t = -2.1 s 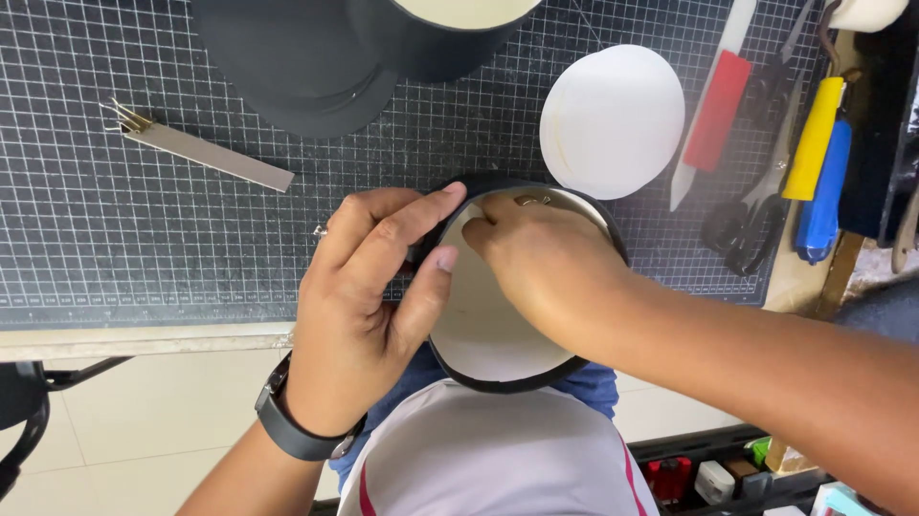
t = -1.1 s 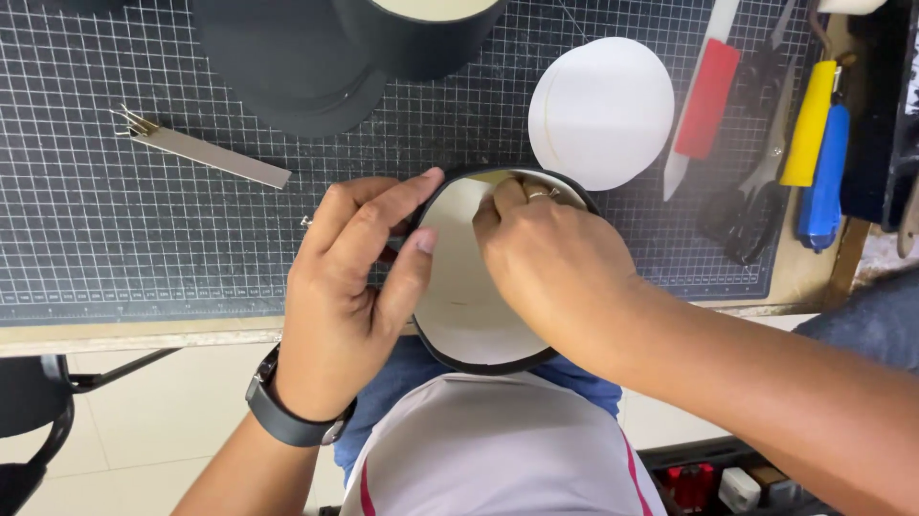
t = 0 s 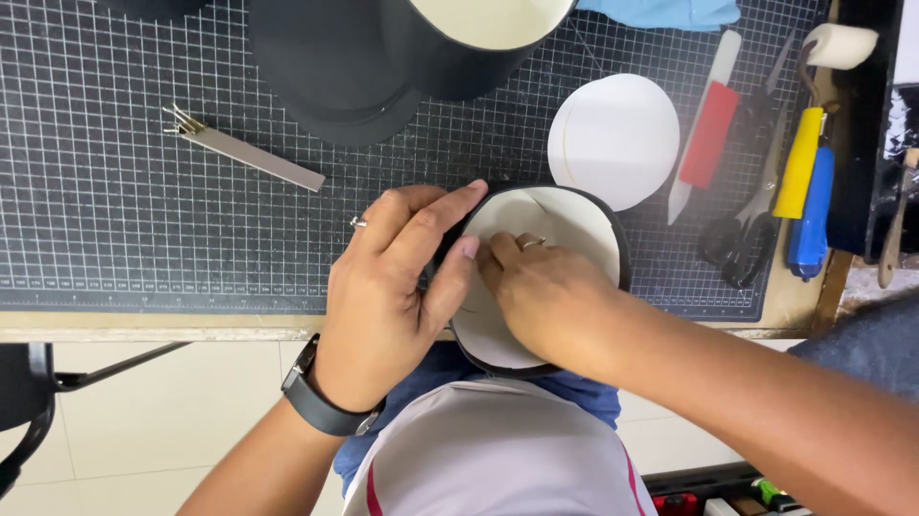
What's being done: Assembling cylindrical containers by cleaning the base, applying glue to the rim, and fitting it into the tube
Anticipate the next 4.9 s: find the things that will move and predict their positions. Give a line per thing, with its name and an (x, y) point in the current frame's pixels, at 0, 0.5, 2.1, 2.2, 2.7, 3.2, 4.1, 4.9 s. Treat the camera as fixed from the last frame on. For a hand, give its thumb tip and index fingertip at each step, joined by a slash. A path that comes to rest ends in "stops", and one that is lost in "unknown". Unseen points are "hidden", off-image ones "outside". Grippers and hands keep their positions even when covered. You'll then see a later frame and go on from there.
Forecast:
black cylindrical container with white lining: (531, 277) (537, 285) (544, 278) (542, 278) (548, 267) (555, 269) (555, 267) (565, 251)
light blue cloth: (661, 11) (661, 11) hidden outside (551, 198) (551, 204) (535, 189) (540, 187)
left hand: (470, 242)/(477, 187) (476, 246)/(485, 192) (484, 223)/(503, 165) (492, 213)/(519, 161) (483, 206)/(532, 166) (481, 207)/(536, 160) (482, 207)/(534, 163) (469, 217)/(532, 156)

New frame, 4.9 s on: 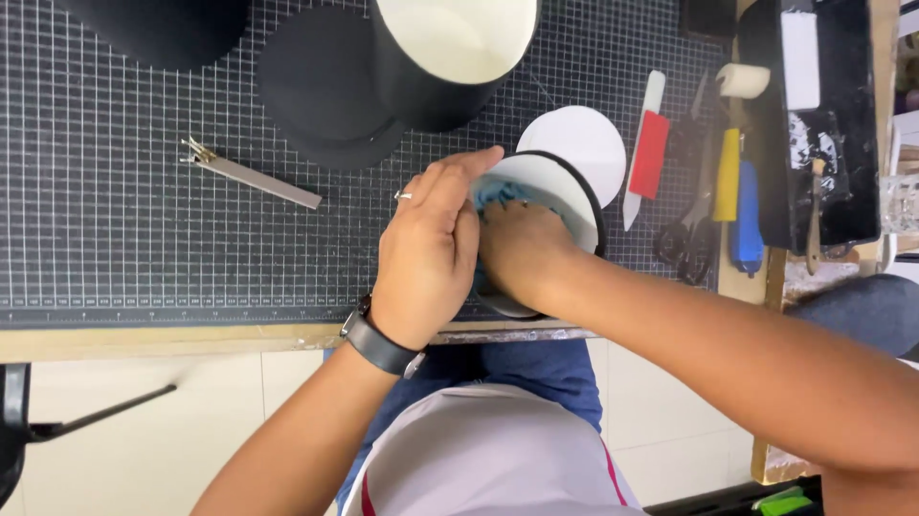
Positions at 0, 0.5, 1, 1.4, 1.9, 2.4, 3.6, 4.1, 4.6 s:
light blue cloth: (508, 198) (492, 217) (494, 195) (501, 197) (480, 204) (502, 288) (476, 219) (471, 210) (459, 232)
left hand: (450, 213)/(497, 160) (450, 214)/(495, 159) (450, 215)/(496, 167) (457, 206)/(499, 159) (458, 203)/(496, 159) (454, 211)/(496, 160) (465, 201)/(503, 163) (471, 191)/(501, 175) (468, 192)/(507, 170)
right hand: (483, 259)/(485, 233) (515, 273)/(516, 267) (496, 251)/(500, 263) (492, 251)/(484, 247) (509, 251)/(500, 240) (514, 247)/(507, 242) (494, 260)/(459, 249) (481, 266)/(454, 266) (499, 263)/(468, 230)

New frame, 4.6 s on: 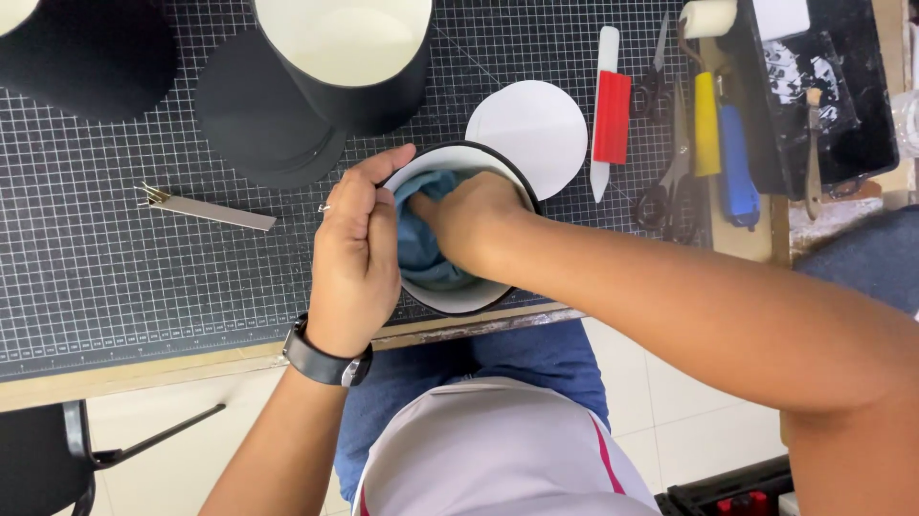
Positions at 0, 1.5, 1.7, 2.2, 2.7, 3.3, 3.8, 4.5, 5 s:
light blue cloth: (422, 229) (440, 228) (561, 57) (492, 6) stops
white bone folder: (602, 113) (602, 113) (602, 113) (602, 113) (600, 104) (649, 62) (718, 190) (537, 190) (505, 195)
red rectangular scraper: (612, 118) (612, 118) (612, 118) (612, 118) (628, 92) (616, 97) stops
left hand: (377, 194)/(414, 165) (376, 198)/(410, 159) (379, 203)/(390, 145) (376, 215)/(387, 176) (384, 203)/(409, 162) (344, 191)/(364, 158) (404, 175)/(424, 136) (405, 169)/(441, 142) (408, 171)/(443, 143)
right hand: (462, 255)/(431, 225) (491, 172)/(471, 172) (663, 52)/(582, 20) (606, 73)/(622, 68) (595, 109)/(617, 105) (667, 60)/(663, 46) (708, 220)/(689, 170) (511, 215)/(510, 198) (495, 200)/(492, 190)

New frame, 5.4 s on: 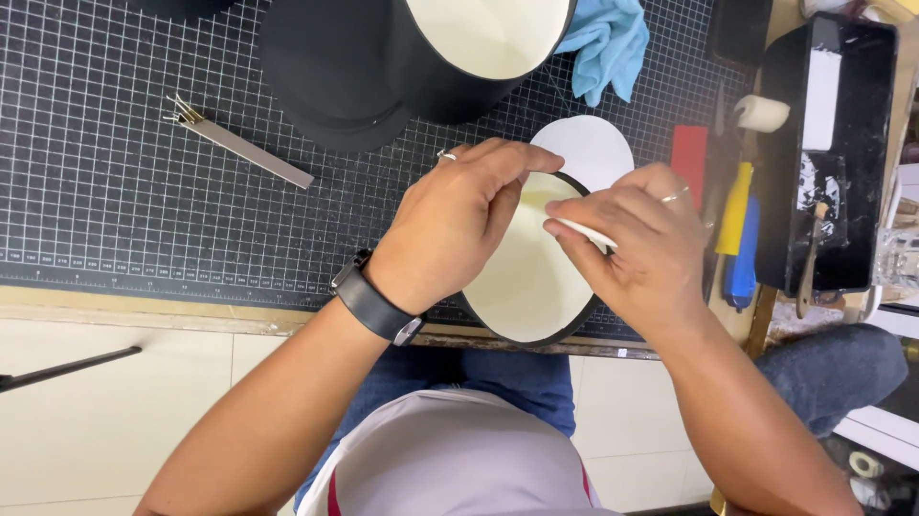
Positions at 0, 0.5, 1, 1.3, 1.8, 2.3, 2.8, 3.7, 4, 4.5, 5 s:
white bone folder: (570, 225) (582, 240) (595, 236) (587, 246) (601, 240) (581, 235) (558, 220) (586, 237) (588, 245) (591, 280) (596, 273)
right hand: (552, 215)/(554, 215) (565, 226)/(562, 227) (573, 228)/(570, 228) (573, 229)/(561, 236) (589, 234)/(577, 240) (574, 226)/(554, 225) (545, 207)/(532, 210) (579, 229)/(559, 232) (582, 252)/(561, 248) (590, 274)/(571, 275) (590, 268)/(572, 268)

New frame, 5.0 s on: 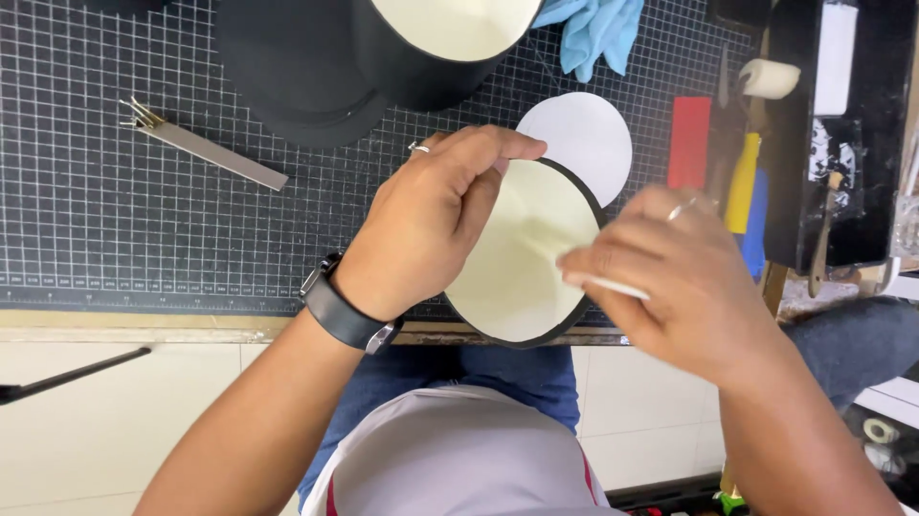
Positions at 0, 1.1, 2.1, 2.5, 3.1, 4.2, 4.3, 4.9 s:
white bone folder: (584, 275) (576, 289) (587, 217) (574, 220) (576, 234) (553, 235) (564, 231) (568, 229)
left hand: (486, 167)/(532, 149) (485, 166)/(535, 147) (486, 167)/(534, 149) (491, 170)/(536, 155) (536, 167)/(571, 174) (537, 168)/(573, 181) (536, 168)/(574, 177) (506, 195)/(525, 141)
right hand: (581, 265)/(561, 266) (571, 297)/(552, 289) (585, 212)/(566, 223) (578, 208)/(547, 217) (582, 220)/(552, 231) (563, 212)/(537, 225) (566, 219)/(542, 229) (575, 220)/(559, 230)

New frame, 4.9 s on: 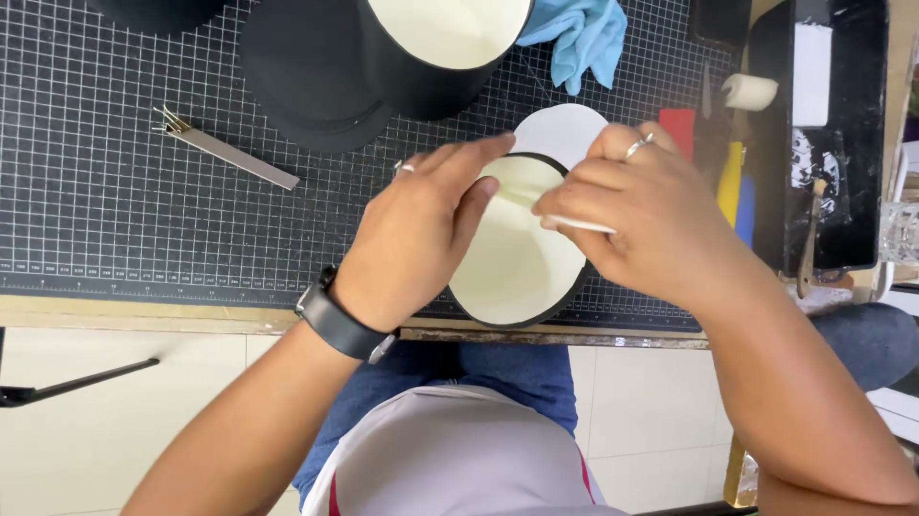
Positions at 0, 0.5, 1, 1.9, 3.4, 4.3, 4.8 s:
black cylindrical container with white lining: (514, 239) (505, 235) (502, 234) (496, 232) (505, 238) stops
white bone folder: (554, 216) (566, 225) (561, 227) (531, 197) (528, 209) (492, 258) (519, 238)
left hand: (495, 179)/(512, 132) (507, 149)/(538, 144) (525, 150)/(556, 157) (500, 153)/(555, 135) (484, 167)/(511, 141) stops
right hand: (560, 208)/(546, 218) (570, 218)/(545, 223) (572, 218)/(545, 229) (530, 183)/(513, 191) (534, 191)/(516, 208) (516, 216)/(475, 237) (526, 210)/(486, 234)

